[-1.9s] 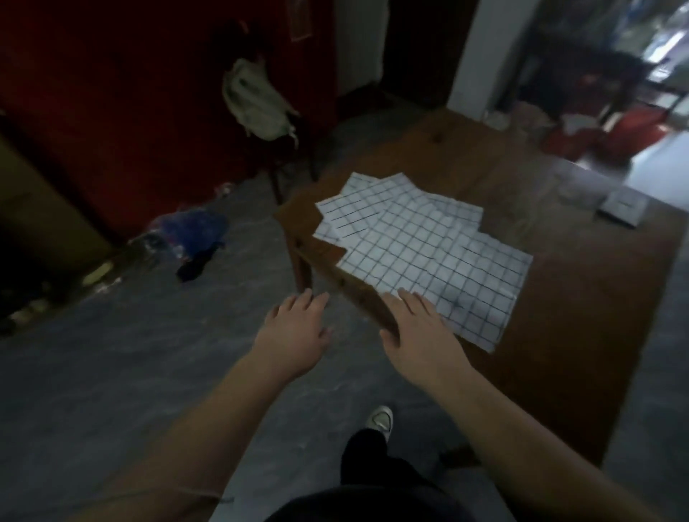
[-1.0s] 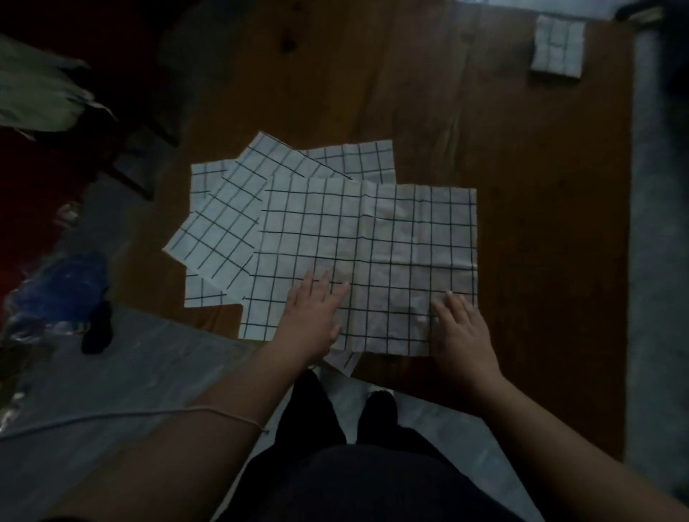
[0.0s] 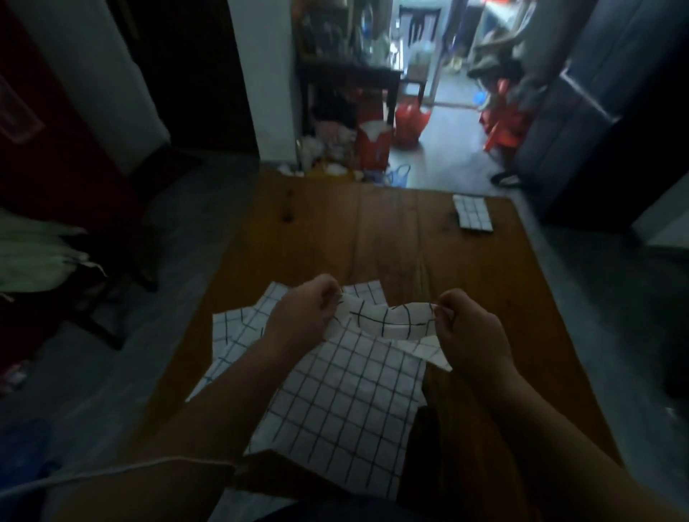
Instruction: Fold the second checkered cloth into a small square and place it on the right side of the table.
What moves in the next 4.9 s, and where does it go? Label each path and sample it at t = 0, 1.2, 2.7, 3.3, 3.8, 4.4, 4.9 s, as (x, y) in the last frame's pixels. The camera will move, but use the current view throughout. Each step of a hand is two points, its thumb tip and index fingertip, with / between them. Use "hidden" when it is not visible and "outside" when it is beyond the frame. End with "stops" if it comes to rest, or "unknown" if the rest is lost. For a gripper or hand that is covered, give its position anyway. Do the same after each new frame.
white checkered cloth: (385, 323) (354, 324) (389, 305) (378, 325) (343, 357) (362, 345) (358, 332)
left hand: (337, 293)/(340, 296) (335, 282)/(355, 265) (367, 276)/(364, 281) (345, 287)/(347, 290) (345, 317)/(351, 319) (327, 309)/(333, 311) (295, 317)/(305, 314)
right hand: (438, 312)/(436, 313) (386, 269)/(372, 280) (467, 246)/(470, 267) (452, 279)/(453, 248) (377, 316)/(374, 320) (440, 302)/(435, 307) (463, 295)/(451, 296)

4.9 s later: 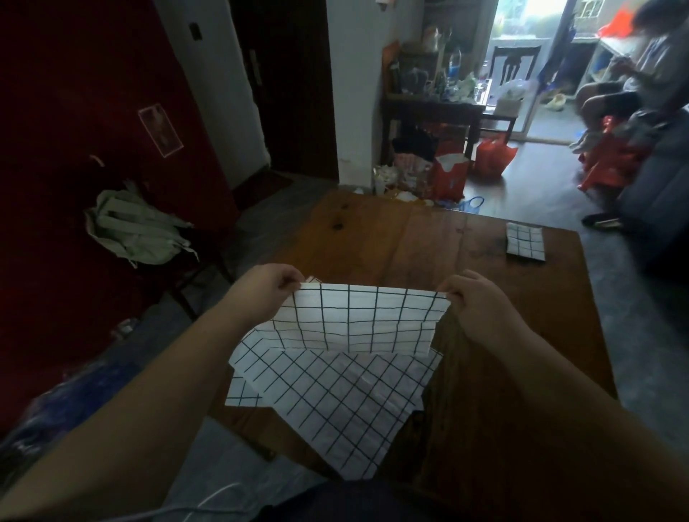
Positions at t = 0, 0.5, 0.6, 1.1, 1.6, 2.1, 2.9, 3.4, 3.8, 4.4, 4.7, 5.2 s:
white checkered cloth: (358, 319) (361, 320) (363, 320) (393, 337) (448, 340) (401, 331) (354, 332) (385, 339) (405, 330) (386, 323) (380, 324) (377, 323)
left hand: (296, 283)/(305, 284) (269, 304)/(273, 303) (272, 308)/(274, 309) (336, 316)/(341, 281) (406, 316)/(398, 320) (378, 292)/(377, 307) (352, 289)/(350, 292) (385, 294)/(385, 300) (362, 301)/(369, 304) (335, 292)/(344, 291) (328, 286)/(334, 287) (326, 285)/(329, 289)
right hand: (449, 292)/(439, 292) (443, 275)/(432, 277) (441, 273)/(432, 277) (429, 275)/(419, 279) (498, 269)/(489, 277) (449, 293)/(442, 279) (378, 309)/(376, 324) (401, 300)/(394, 299) (438, 284)/(440, 308) (435, 282)/(422, 282) (432, 279)/(418, 279) (430, 278)/(412, 283)

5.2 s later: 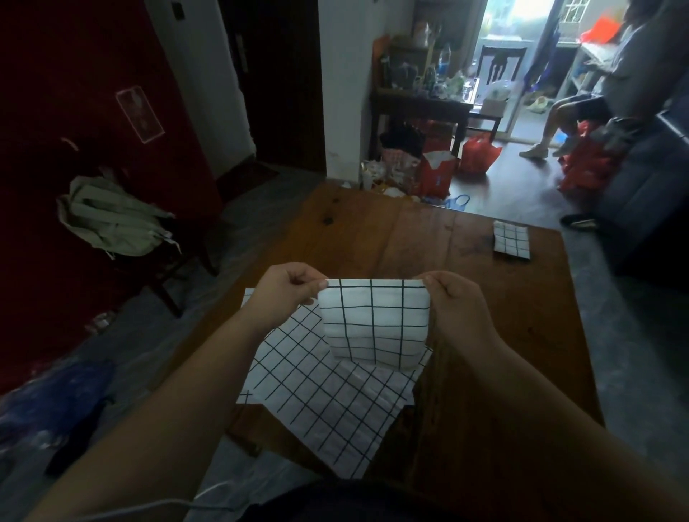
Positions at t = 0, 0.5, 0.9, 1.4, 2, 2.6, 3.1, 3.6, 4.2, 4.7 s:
white checkered cloth: (376, 321) (394, 328) (381, 325) (375, 317) (330, 298) (281, 307) (256, 283) (264, 284) (258, 271) (264, 280)
left hand: (323, 282)/(327, 286) (385, 287)/(385, 289) (379, 283)/(384, 283) (388, 266)/(388, 268) (311, 237)/(316, 241) (231, 255)/(237, 265) (203, 259)/(208, 259) (240, 269)/(249, 268) (259, 248)/(263, 263) (263, 255)/(269, 237)
right hand: (429, 276)/(411, 280) (412, 282)/(398, 281) (408, 295)/(411, 317) (396, 289)/(396, 300) (398, 302)/(391, 305) (352, 283)/(344, 285) (314, 245)/(307, 256) (297, 234)/(289, 246) (271, 280)/(268, 266) (284, 269)/(282, 276)

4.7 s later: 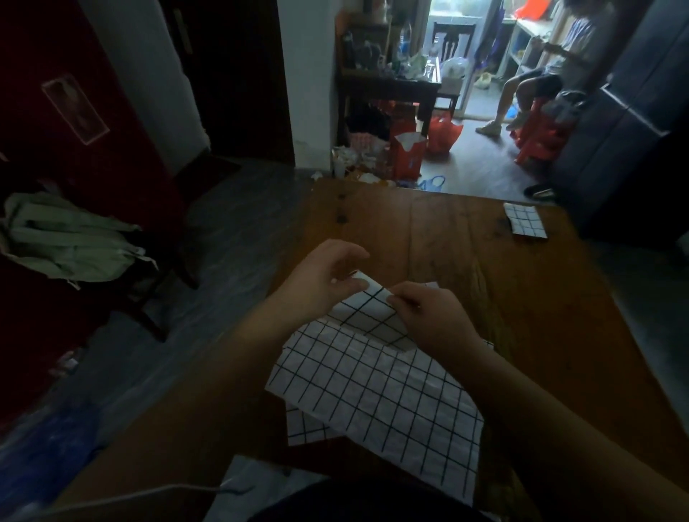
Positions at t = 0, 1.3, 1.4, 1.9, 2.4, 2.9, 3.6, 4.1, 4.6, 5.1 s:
white checkered cloth: (369, 310) (376, 322) (375, 324) (374, 322) (387, 334) (382, 321) (650, 468) outside outside outside
left hand: (366, 282)/(368, 260) (349, 287)/(355, 286) (346, 285)/(352, 283) (340, 283)/(347, 283) (394, 285)/(393, 287) (365, 263)/(370, 268) (642, 431)/(645, 436) outside outside outside
right hand: (391, 295)/(386, 302) (405, 286)/(395, 296) (407, 288)/(397, 297) (407, 297)/(402, 312) (398, 296)/(396, 310) (439, 323)/(430, 327) outside/(688, 506) outside outside outside

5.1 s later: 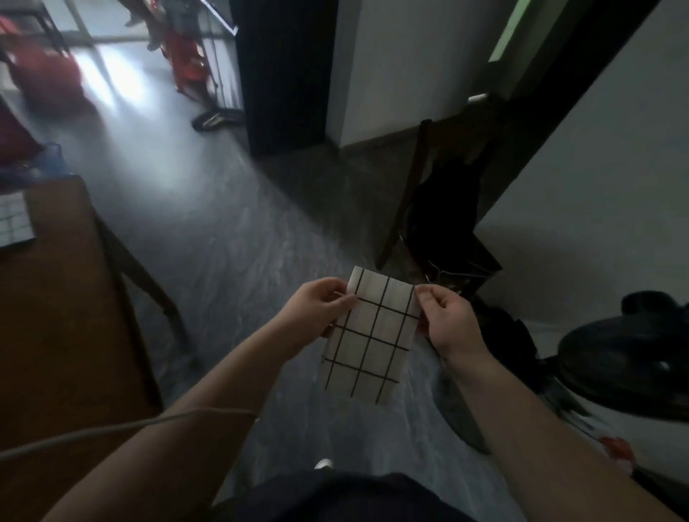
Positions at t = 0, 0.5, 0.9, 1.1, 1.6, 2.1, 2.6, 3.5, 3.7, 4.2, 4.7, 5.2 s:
white checkered cloth: (369, 335) (330, 205) (257, 139) (216, 121) (92, 68) (2, 38) outside outside outside stops
left hand: (356, 296)/(356, 302) (314, 166)/(318, 176) (225, 104)/(231, 108) (175, 94)/(184, 99) (67, 59)/(70, 65) outside outside outside outside outside outside (137, 95)/(161, 103)
right hand: (419, 289)/(409, 294) (352, 168)/(346, 174) (272, 120)/(268, 130) (229, 103)/(224, 108) (101, 52)/(98, 54) (5, 19)/outside outside outside outside outside outside (85, 86)/(96, 98)

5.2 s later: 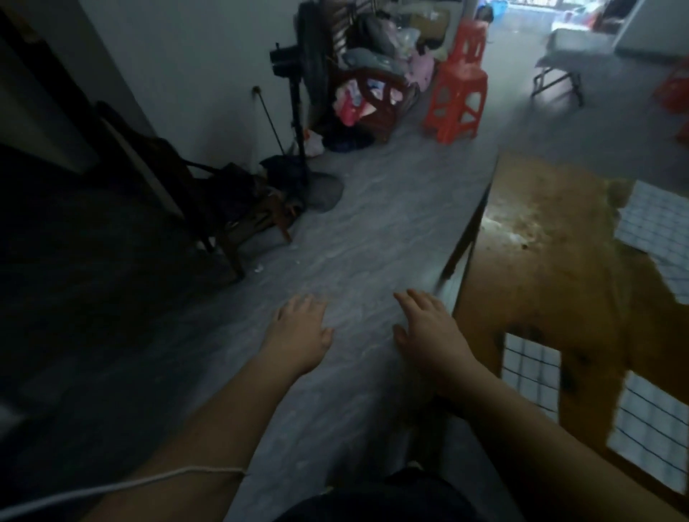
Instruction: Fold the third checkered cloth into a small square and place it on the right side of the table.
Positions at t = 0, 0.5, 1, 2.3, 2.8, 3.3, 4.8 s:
white checkered cloth: (662, 224) (662, 224) (662, 224) (662, 224) (662, 224) (662, 224) outside
left hand: (331, 325)/(322, 293) (330, 233)/(324, 212) (351, 152)/(347, 138) (489, 49)/(493, 43) (581, 51)/(593, 49) (657, 66)/(677, 69) outside
right hand: (392, 320)/(398, 286) (370, 230)/(381, 208) (383, 151)/(392, 139) (512, 52)/(524, 47) (595, 56)/(615, 55) (657, 68)/(680, 72) (673, 192)/(680, 203)

